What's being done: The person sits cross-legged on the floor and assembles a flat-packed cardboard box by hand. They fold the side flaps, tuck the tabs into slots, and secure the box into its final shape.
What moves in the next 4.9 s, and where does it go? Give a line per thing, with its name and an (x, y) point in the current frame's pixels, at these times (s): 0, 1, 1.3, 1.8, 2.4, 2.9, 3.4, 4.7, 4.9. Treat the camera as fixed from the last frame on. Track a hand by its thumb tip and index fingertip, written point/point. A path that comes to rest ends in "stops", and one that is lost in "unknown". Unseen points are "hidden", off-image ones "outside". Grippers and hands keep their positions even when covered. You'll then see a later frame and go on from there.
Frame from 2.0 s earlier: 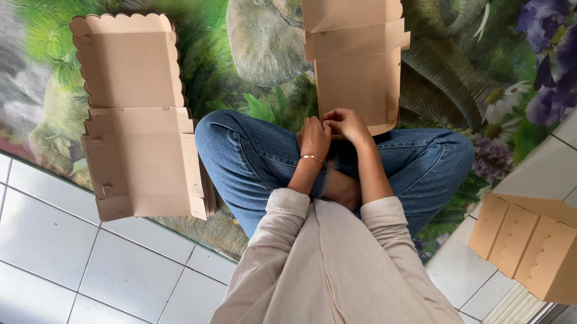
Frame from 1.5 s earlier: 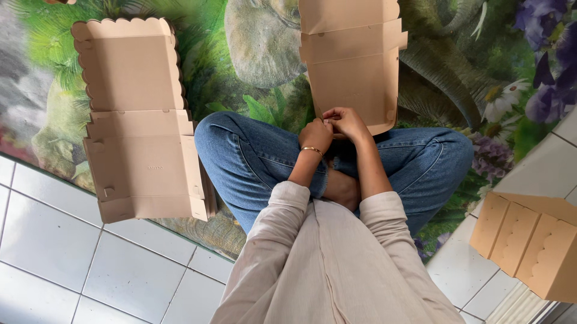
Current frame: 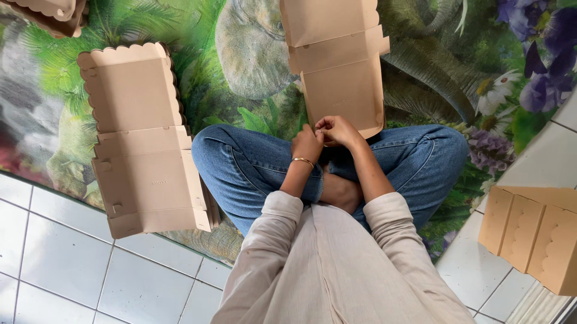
brown cardboard box with scalloped lid: (338, 63) (338, 62) (332, 59) (328, 54) (326, 64) (327, 60) (319, 63) (328, 68) (333, 66)
left hand: (319, 132)/(311, 135) (313, 132)/(309, 137) (311, 111)/(282, 113) (302, 47)/(294, 47) (302, 84)/(297, 81) (325, 80)/(309, 76) (358, 59)/(353, 67) (361, 84)/(359, 78) (335, 76)/(313, 62)
right hand: (318, 132)/(315, 129) (348, 103)/(345, 98) (380, 73)/(386, 65) (361, 45)/(363, 49) (361, 72)/(367, 73) (362, 78)/(366, 76) (363, 84)/(364, 74) (356, 68)/(365, 65) (368, 71)/(373, 78)

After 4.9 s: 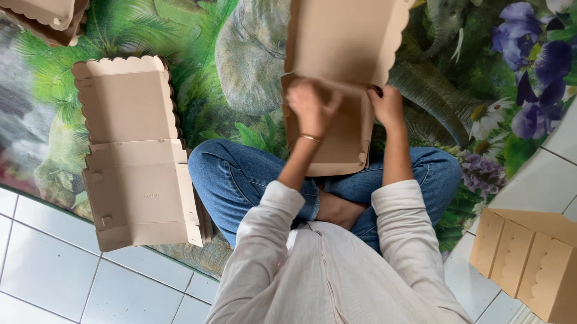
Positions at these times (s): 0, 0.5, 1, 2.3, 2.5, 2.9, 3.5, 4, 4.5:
brown cardboard box with scalloped lid: (334, 85) (349, 90) (338, 108) (327, 93) stops
left hand: (336, 96)/(314, 81) (315, 98)/(304, 71) (298, 101)/(297, 103) (353, 120)/(341, 115) (353, 122)/(349, 120) (350, 126)/(347, 123) (347, 126)/(347, 118) (347, 128)/(349, 119) (351, 118)/(351, 115)
right hand: (368, 91)/(372, 98) (374, 85)/(376, 102) (363, 102)/(368, 85) (357, 99)/(347, 115) (356, 100)/(349, 103) (355, 124)/(353, 130) stops

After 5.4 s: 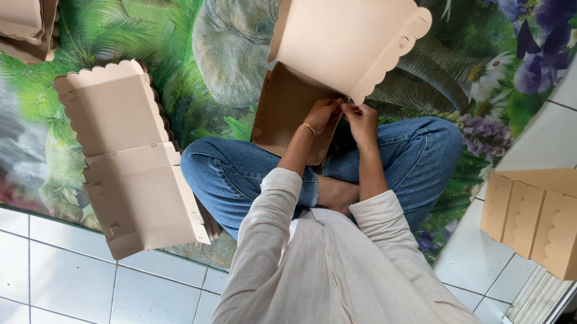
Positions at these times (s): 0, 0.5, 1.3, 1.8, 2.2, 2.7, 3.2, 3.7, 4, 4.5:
brown cardboard box with scalloped lid: (319, 81) (318, 79) (323, 68) stops
left hand: (342, 100)/(344, 103) (334, 115)/(324, 98) (276, 93)/(274, 83) (275, 84)/(275, 81) (280, 80)/(280, 83) (280, 82)/(278, 87) (282, 85)/(279, 85) (280, 84)/(276, 85) (276, 81)/(279, 85) (279, 84)/(284, 88)
right hand: (341, 104)/(345, 107) (343, 101)/(344, 111) (328, 93)/(340, 100) (280, 78)/(283, 78) (277, 83)/(279, 82) (279, 82)/(279, 82) (278, 84)/(275, 88) (276, 86)/(276, 85) stops

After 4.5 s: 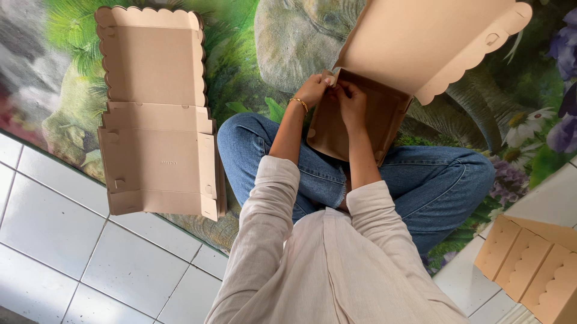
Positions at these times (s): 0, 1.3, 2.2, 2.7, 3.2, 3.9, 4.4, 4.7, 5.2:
brown cardboard box with scalloped lid: (382, 81) (375, 80) (374, 80) (368, 80) (367, 79) (367, 80) (377, 91) (354, 121) (352, 127)
left hand: (330, 80)/(331, 85) (328, 80)/(325, 85) (329, 77)/(323, 80) (322, 80)/(316, 81) (325, 80)/(316, 74) (323, 83)/(319, 84) (358, 100)/(329, 91) (400, 172)/(380, 157) (370, 167)/(364, 167)
right hand: (336, 84)/(335, 80) (330, 84)/(330, 83) (336, 83)/(333, 83) (329, 83)/(327, 84) (324, 83)/(324, 78) (369, 92)/(363, 87) (441, 78)/(442, 77) (390, 157)/(394, 137) (387, 162)/(391, 159)

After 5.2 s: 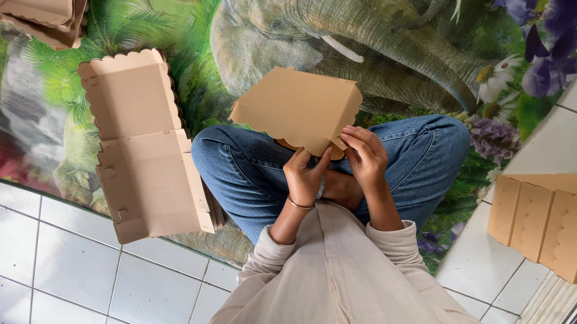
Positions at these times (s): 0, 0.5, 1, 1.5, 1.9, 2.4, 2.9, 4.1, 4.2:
brown cardboard box with scalloped lid: (299, 112) (305, 112) (313, 121) (311, 125) (312, 124) (311, 127) (308, 127) (328, 122) (325, 123)
left hand: (328, 148)/(323, 149) (345, 160)/(341, 160) (350, 170)/(350, 168) (347, 172)/(342, 171) (349, 162)/(337, 162) (351, 165)/(344, 161) (353, 172)/(348, 168) (360, 162)/(354, 161) (359, 159)/(356, 161)
right hand: (340, 138)/(341, 135) (358, 147)/(358, 143) (357, 161)/(362, 157) (360, 171)/(367, 168) (364, 160)/(370, 158) (365, 159)/(368, 159) (367, 164)/(366, 164) (360, 170)/(368, 170) (359, 166)/(373, 165)

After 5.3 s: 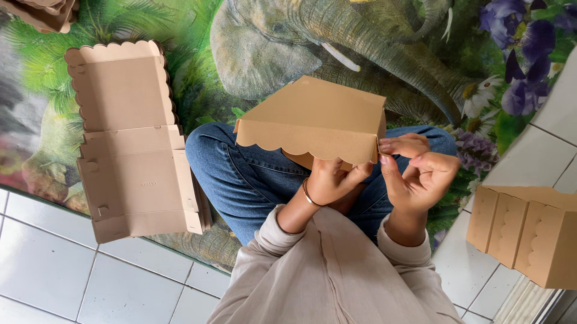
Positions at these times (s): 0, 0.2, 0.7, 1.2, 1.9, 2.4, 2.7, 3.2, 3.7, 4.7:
brown cardboard box with scalloped lid: (316, 122) (319, 126) (333, 122) (334, 119) (327, 135) (320, 137) (325, 139) (323, 141) (316, 129) (351, 142)
left hand: (368, 158)/(367, 154) (358, 167)/(355, 162) (362, 162)/(356, 156) (368, 155)/(369, 147) (389, 172)/(381, 163) (388, 163)/(389, 151) (381, 165)/(380, 154) (380, 167)/(378, 159) (378, 166)/(378, 158) (315, 160)/(284, 165)
right hand: (382, 154)/(410, 164) (378, 156)/(402, 169) (383, 155)/(406, 172) (371, 161)/(384, 157) (396, 167)/(409, 171) (390, 159)/(409, 159) (397, 160)/(406, 158) (385, 164)/(404, 161) (388, 152)/(400, 146) (425, 126)/(431, 134)

